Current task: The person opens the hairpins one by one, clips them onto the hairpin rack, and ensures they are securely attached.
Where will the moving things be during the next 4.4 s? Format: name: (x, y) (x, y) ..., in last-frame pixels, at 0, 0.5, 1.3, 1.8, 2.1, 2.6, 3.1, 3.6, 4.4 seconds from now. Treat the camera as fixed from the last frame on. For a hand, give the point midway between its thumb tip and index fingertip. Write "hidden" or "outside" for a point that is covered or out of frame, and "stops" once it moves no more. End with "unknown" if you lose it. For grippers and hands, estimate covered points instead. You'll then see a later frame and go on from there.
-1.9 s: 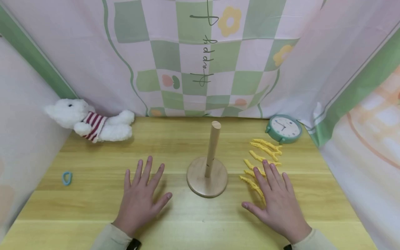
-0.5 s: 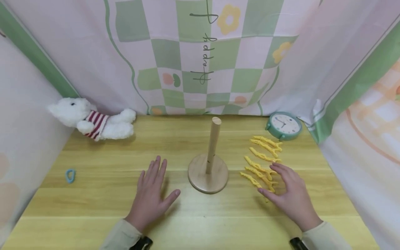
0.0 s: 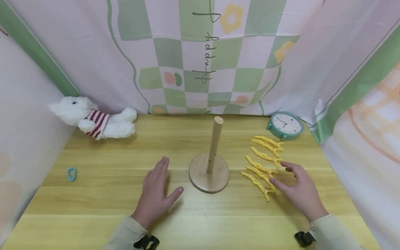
wooden hairpin rack: (211, 162) (211, 162) (211, 161) (209, 161) (202, 161) stops
yellow hairpin: (257, 183) (257, 183) (257, 182) (257, 183) (257, 183) (256, 187) (251, 183) (243, 181) (228, 176)
left hand: (184, 173) (193, 174) (208, 173) (208, 171) (201, 172) stops
right hand: (284, 170) (284, 170) (277, 191) (273, 197) (273, 197) (276, 195) (271, 193) (263, 194) (247, 187)

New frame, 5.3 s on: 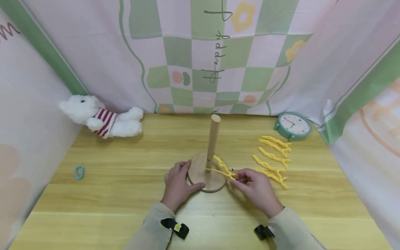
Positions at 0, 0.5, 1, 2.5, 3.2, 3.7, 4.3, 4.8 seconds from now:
yellow hairpin: (223, 169) (216, 166) (210, 163) stops
right hand: (240, 179) (234, 177) (228, 174) (230, 174) (244, 178) (265, 177) (286, 174) (291, 178)

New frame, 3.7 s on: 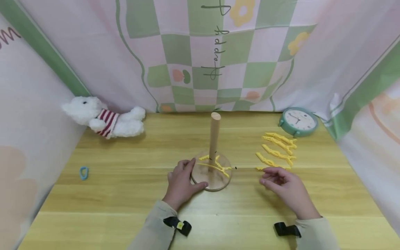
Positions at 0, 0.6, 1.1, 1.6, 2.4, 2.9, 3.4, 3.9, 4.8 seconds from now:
yellow hairpin: (267, 169) (267, 169) (267, 169) (275, 174) (277, 174) (274, 170) (268, 165) (257, 162) (230, 159)
right hand: (269, 175) (291, 172) (296, 176) (295, 180) (299, 177) (296, 174) (287, 175) (275, 174) (249, 168)

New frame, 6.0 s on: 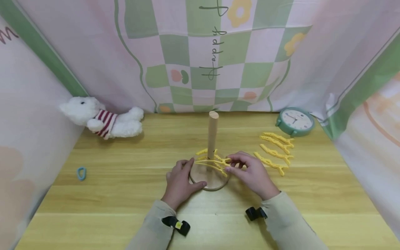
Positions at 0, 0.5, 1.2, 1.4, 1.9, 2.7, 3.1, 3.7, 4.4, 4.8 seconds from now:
right hand: (234, 164) (234, 163) (233, 166) (233, 166) (237, 167) (257, 169) (269, 170) (286, 170) (290, 169) (291, 170)

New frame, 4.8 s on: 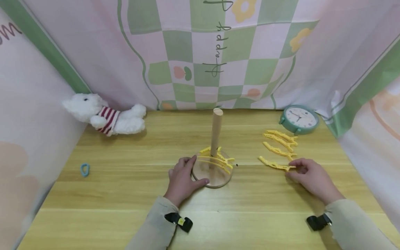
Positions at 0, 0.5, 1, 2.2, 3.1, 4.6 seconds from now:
yellow hairpin: (276, 165) (277, 167) (274, 164) (258, 158) (233, 154) (217, 148)
right hand: (295, 168) (295, 170) (291, 169) (276, 164) (253, 161) (234, 154)

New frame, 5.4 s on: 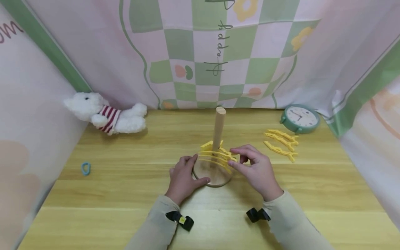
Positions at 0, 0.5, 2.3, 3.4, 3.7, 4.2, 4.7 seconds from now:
right hand: (238, 157) (237, 158) (261, 161) (293, 158) (299, 154) (300, 154) (303, 155)

